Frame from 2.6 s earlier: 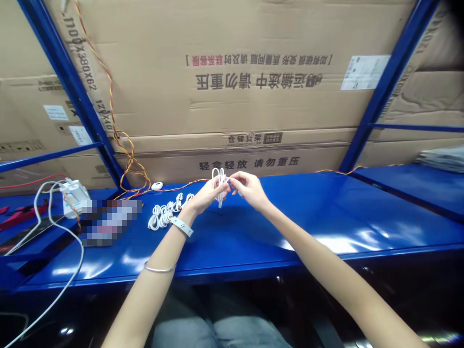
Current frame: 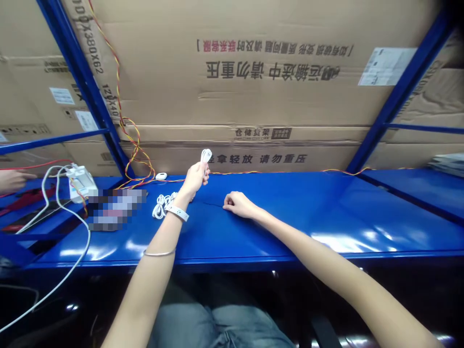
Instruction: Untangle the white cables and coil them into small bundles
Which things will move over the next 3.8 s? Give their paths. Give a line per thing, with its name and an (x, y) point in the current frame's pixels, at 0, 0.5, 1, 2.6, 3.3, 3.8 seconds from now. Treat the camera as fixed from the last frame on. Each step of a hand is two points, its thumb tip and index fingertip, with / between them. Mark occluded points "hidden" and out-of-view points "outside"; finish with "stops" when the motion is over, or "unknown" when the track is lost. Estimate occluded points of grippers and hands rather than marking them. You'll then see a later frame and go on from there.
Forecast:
white cable: (204, 161) (222, 174) (234, 179) stops
black twist tie: (214, 205) (232, 181) (234, 185) (235, 183) (233, 178) (233, 177)
left hand: (208, 162)/(208, 169) (228, 174)/(223, 183) (237, 179)/(233, 189) (236, 183)/(234, 189) (233, 173)/(233, 187) (233, 170)/(232, 186)
right hand: (224, 207)/(226, 209) (231, 181)/(234, 187) (231, 183)/(233, 187) (238, 186)/(240, 193) (238, 180)/(232, 181) (236, 178)/(232, 179)

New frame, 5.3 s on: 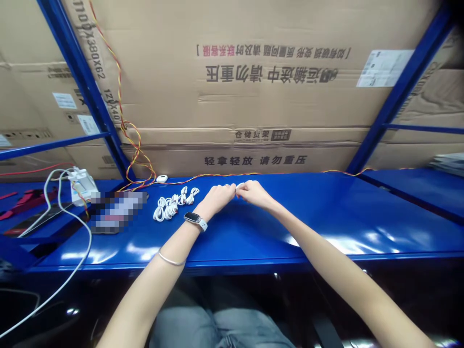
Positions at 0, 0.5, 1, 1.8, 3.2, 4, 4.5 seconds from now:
white cable: (235, 189) (233, 184) (235, 188) (235, 185) (245, 193) (247, 201) (248, 206)
left hand: (234, 192)/(232, 192) (234, 189)/(232, 193) (236, 193)/(234, 195) (238, 188)/(238, 179) (237, 204)/(244, 213) (246, 196)/(247, 197) (244, 212)/(247, 215)
right hand: (240, 192)/(239, 199) (234, 186)/(236, 187) (236, 187)/(238, 186) (235, 180)/(240, 191) (247, 206)/(241, 203) (248, 200)/(242, 197) (251, 217)/(240, 211)

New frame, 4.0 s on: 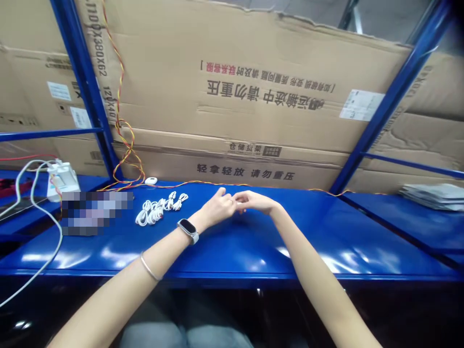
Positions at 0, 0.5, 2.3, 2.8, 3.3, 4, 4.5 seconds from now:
white cable: (234, 212) (235, 217) hidden hidden (185, 179) (185, 203) (169, 203)
left hand: (234, 206)/(235, 208) (230, 223)/(233, 226) unknown
right hand: (235, 211)/(230, 207) (237, 228)/(227, 222) unknown

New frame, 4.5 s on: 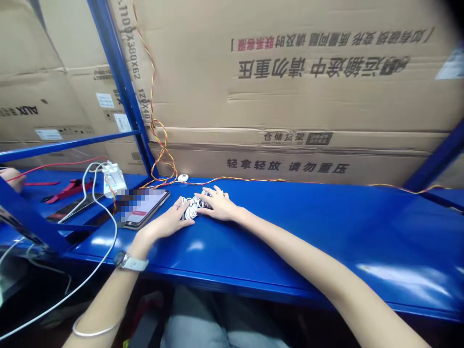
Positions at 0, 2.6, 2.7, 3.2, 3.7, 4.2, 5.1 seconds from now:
white cable: (203, 201) hidden hidden (240, 194) (253, 190) (254, 186) (235, 183)
bunch of coiled white cables: (191, 207) (195, 194) stops
left hand: (194, 221)/(189, 201) (225, 195)/(221, 190) (224, 194)/(222, 189) (231, 198)/(234, 192) (244, 193)/(247, 191) (243, 195)/(252, 184) (247, 181)/(247, 189)

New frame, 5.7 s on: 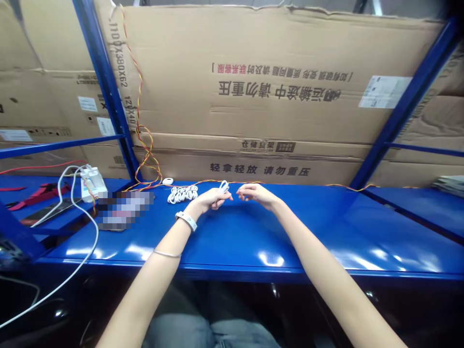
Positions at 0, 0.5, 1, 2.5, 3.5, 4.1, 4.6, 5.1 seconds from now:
white cable: (223, 189) (231, 195) (240, 204) (214, 188) (234, 191) (236, 189) (238, 193) (233, 194)
black twist tie: (236, 195) (238, 197) (248, 209) (219, 223) stops
left hand: (234, 195)/(232, 201) (223, 196)/(227, 196) (233, 198)/(234, 201) (223, 184)/(221, 188) (233, 192)/(234, 188) (227, 188)/(232, 184) (229, 189)/(234, 187) (234, 198)/(234, 196)
right hand: (239, 192)/(237, 195) (239, 199)/(240, 202) (249, 202)/(250, 208) (229, 219)/(228, 217) (233, 191)/(230, 192) (235, 187)/(245, 178) (233, 190)/(236, 185) unknown

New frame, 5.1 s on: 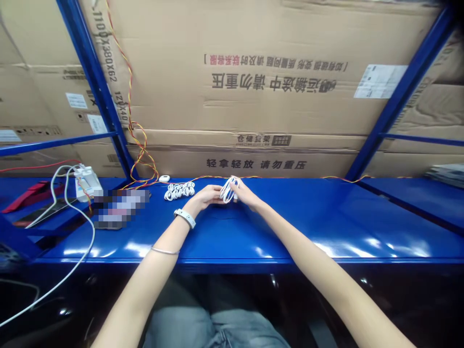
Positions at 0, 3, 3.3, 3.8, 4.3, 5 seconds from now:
white cable: (229, 189) (261, 187) stops
white cable: (191, 188) hidden (189, 186) (197, 182) (230, 182) (224, 188)
left hand: (230, 193)/(230, 191) (197, 185)/(200, 185) (192, 190)/(188, 186) (199, 184)/(198, 186) (228, 188)/(228, 182) (231, 193)/(232, 183)

